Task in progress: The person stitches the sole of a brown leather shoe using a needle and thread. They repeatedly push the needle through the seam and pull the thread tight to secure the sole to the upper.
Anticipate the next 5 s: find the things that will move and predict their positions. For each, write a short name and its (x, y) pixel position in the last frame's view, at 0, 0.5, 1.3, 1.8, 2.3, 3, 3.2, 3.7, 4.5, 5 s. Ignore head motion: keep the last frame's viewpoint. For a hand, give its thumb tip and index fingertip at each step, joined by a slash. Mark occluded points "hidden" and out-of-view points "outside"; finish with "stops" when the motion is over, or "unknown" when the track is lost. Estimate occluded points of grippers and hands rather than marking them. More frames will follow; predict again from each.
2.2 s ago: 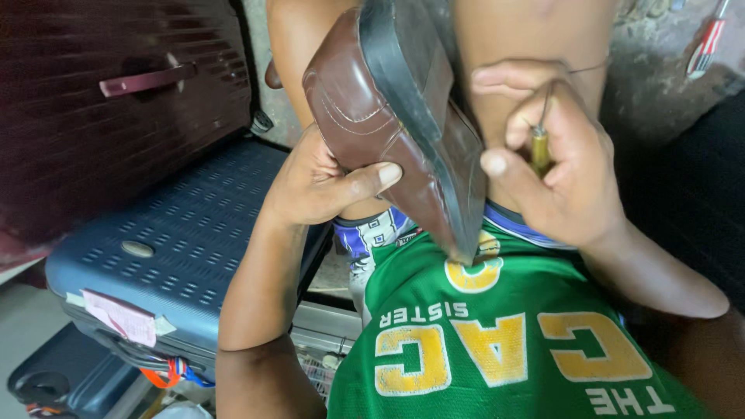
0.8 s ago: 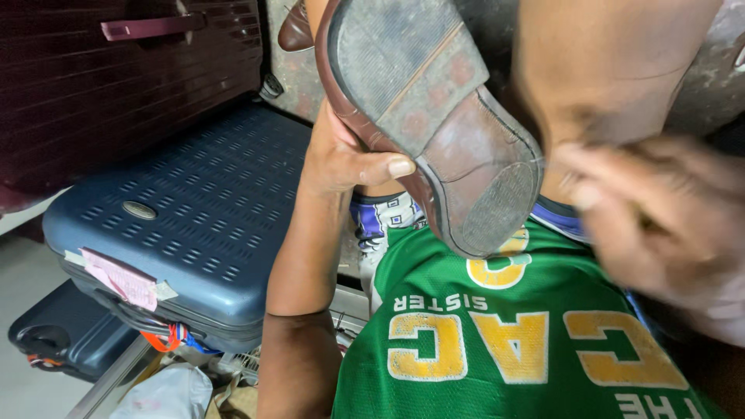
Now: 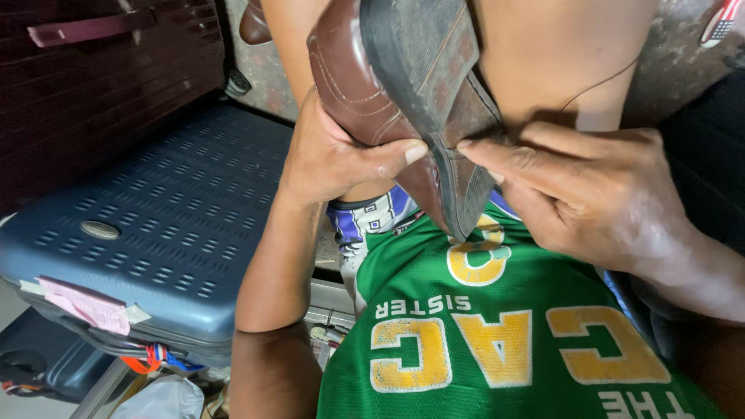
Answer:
brown leather shoe: (410, 107) (425, 104) (430, 100) (429, 103) (442, 107) (434, 110) (436, 105) (441, 107) (443, 101) (443, 99)
stitching awl with yellow handle: (495, 163) (474, 144) (484, 144) (488, 147) (490, 148) (493, 139) stops
dark stitching thread: (596, 84) (602, 72) hidden hidden (612, 73) (627, 60) (615, 68) (624, 65) (624, 67) (611, 65)
left hand: (414, 154)/(409, 106) (434, 146)/(430, 111) (443, 143)/(436, 113) (444, 144)/(435, 107) (451, 145)/(440, 114) (443, 144)/(437, 114) (451, 158)/(437, 113) (459, 158)/(441, 109) (454, 160)/(440, 116) (466, 159)/(443, 120)
right hand: (507, 177)/(474, 144) (516, 151)/(481, 135) (530, 149)/(490, 134) (539, 156)/(493, 134) (538, 163)/(487, 138) (536, 149)/(506, 128) (535, 156)/(504, 137) (530, 149)/(513, 134) (544, 165)/(513, 123) (546, 156)/(508, 125)

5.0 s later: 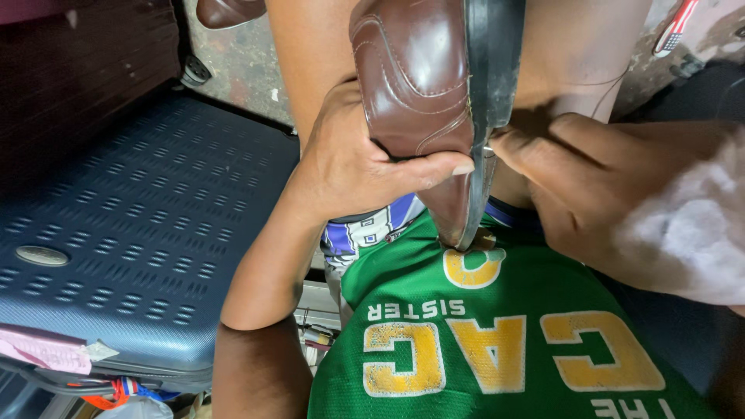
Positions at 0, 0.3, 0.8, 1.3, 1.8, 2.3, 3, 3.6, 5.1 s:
brown leather shoe: (442, 111) (436, 109) (438, 120) (442, 124) (420, 116) (417, 113) (424, 96) stops
stitching awl with yellow handle: (490, 150) (483, 142) (576, 139) (576, 123) (557, 119) (565, 115) (564, 136) (507, 124) (551, 124)
dark stitching thread: (605, 84) (600, 84) (328, 89) (303, 55) (310, 86) (430, 71) (612, 49) (617, 46) (526, 114)
left hand: (464, 170)/(442, 131) (465, 163)/(443, 121) (290, 81)/(299, 87) (403, 162)/(387, 141) (357, 146)/(351, 144) (317, 91)/(346, 88) (402, 119)/(421, 111) (426, 133)/(441, 98) (355, 77)/(371, 71)
right hand: (540, 167)/(505, 137) (512, 170)/(493, 126) (521, 147)/(522, 132) (525, 148)/(521, 130) (509, 149)/(498, 127) (516, 133)/(499, 119) (514, 133)/(514, 111) (513, 135)/(508, 112) (542, 121)/(596, 115)

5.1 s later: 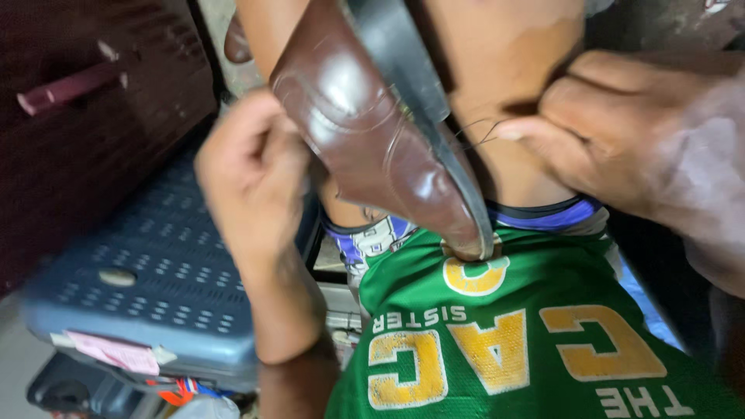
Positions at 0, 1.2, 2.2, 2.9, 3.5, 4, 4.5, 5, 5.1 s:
brown leather shoe: (378, 126) (380, 106) (370, 107) (385, 120) (386, 123) (391, 120) (384, 122) (391, 120) (391, 121)
stitching awl with yellow handle: (512, 134) (615, 170) (551, 142) (512, 158) (508, 152) (552, 150) (512, 144) (608, 98) (600, 60)
dark stitching thread: (477, 130) (529, 185) (511, 97) (557, 70) (478, 137) (489, 129) (576, 62) (482, 124) (483, 124)
left hand: (302, 118)/(317, 110) (461, 184)/(483, 104) (506, 202)/(463, 69) (347, 148)/(353, 139) (209, 90)/(192, 116) (378, 139)/(386, 116) (363, 142)/(363, 140) (363, 162)/(384, 124) (369, 162)/(389, 122)
right hand: (502, 132)/(559, 119) (544, 203)/(536, 188) (538, 142)/(532, 94) (451, 207)/(468, 98) (449, 195)/(464, 98) (505, 211)/(528, 70) (475, 190)/(490, 130) (641, 59)/(605, 89) (593, 79)/(573, 111)

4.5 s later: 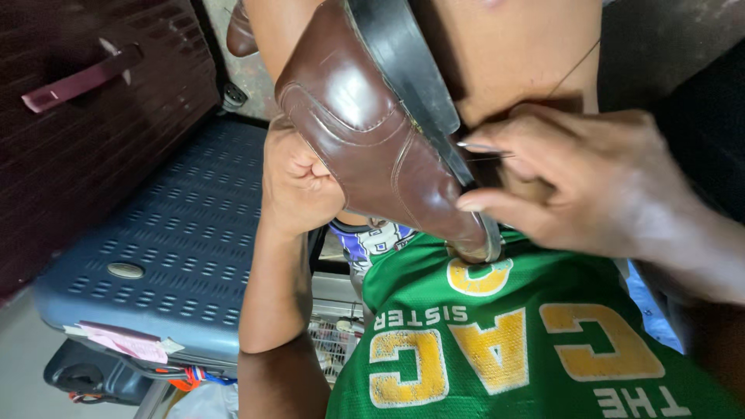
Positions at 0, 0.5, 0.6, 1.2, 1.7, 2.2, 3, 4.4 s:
brown leather shoe: (378, 134) (386, 131) (385, 133) (394, 126) (384, 156) (361, 174) (383, 184) (357, 184)
stitching awl with yellow handle: (506, 155) (596, 118) (588, 80) (588, 62) (522, 154) (514, 167) (503, 185) (592, 263)
dark stitching thread: (570, 72) (473, 139) (474, 139) hidden hidden (479, 142) (551, 109) (570, 155)
left hand: (358, 153)/(358, 151) (358, 173)/(378, 136) (364, 173)/(383, 134) (387, 170)/(397, 120) (394, 190)/(398, 156) (329, 216)/(322, 118) (352, 202)/(343, 119) (340, 233)/(315, 117)
right hand: (470, 201)/(485, 140) (628, 80)/(595, 108) (579, 101)/(563, 129) (544, 82)/(544, 116) (518, 113)/(519, 140) (546, 182)/(539, 133) (440, 234)/(457, 152) (517, 214)/(492, 176)

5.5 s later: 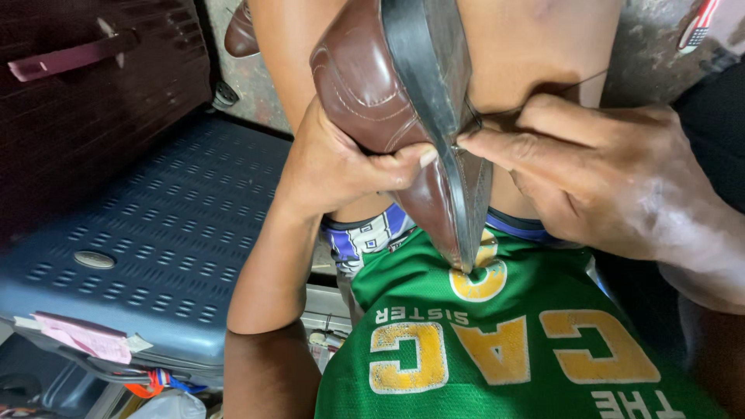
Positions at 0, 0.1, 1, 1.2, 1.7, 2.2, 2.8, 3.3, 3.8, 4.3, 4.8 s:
brown leather shoe: (413, 122) (415, 118) (413, 120) (411, 124) (419, 126) (414, 140) (412, 132) (415, 110) (416, 108) (413, 115) (430, 122)
stitching awl with yellow handle: (462, 147) (461, 147) (462, 149) (462, 146) (469, 150) (463, 153) (472, 145) (476, 130) (485, 132) (494, 133) (503, 134)
dark stitching thread: (576, 83) (585, 81) (597, 80) (602, 82) (615, 88) hidden hidden (593, 74) (553, 83) (556, 83) (404, 94)
left hand: (426, 158)/(420, 118) (427, 157)/(422, 118) (429, 161)/(424, 126) (427, 157)/(421, 109) (437, 161)/(433, 117) (435, 162)/(434, 105) (427, 159)/(429, 135) (432, 166)/(425, 142) (439, 161)/(431, 133) (440, 157)/(436, 123) (355, 116)/(367, 118)
right hand: (515, 155)/(472, 131) (517, 156)/(476, 129) (502, 158)/(472, 132) (511, 158)/(482, 137) (521, 176)/(490, 145) (525, 153)/(481, 130) (525, 156)/(483, 133) (548, 169)/(489, 116) (516, 168)/(487, 116) (462, 155)/(492, 147) (530, 143)/(508, 119)

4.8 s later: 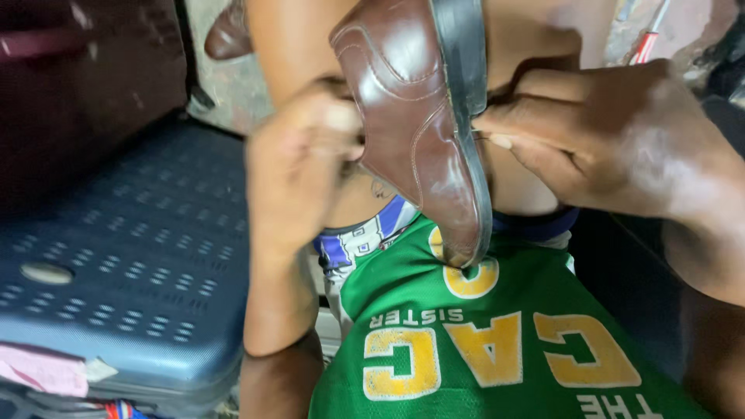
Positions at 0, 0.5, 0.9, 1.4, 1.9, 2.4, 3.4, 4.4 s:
brown leather shoe: (419, 122) (437, 125) (462, 130) (430, 118) (410, 123) (409, 120) (400, 123) (419, 118)
stitching awl with yellow handle: (487, 133) (565, 133) (572, 125) (548, 115) (529, 139) (519, 125) (451, 115) (488, 120)
dark stitching thread: (396, 94) (294, 103) (258, 108) (355, 139) hidden hidden (561, 69) (499, 103)
left hand: (350, 113)/(360, 118) (124, 57)/(136, 84) (403, 138)/(391, 125) (307, 100)/(310, 119) (378, 134)/(393, 130) (381, 127)/(403, 123) (407, 139)/(406, 126) (386, 112)/(395, 118)
right hand: (511, 140)/(491, 118) (517, 137)/(510, 126) (523, 133)/(513, 121) (512, 131)/(505, 118) (478, 143)/(474, 123) (473, 131)/(468, 113) (467, 121)/(462, 110) (508, 148)/(546, 116)

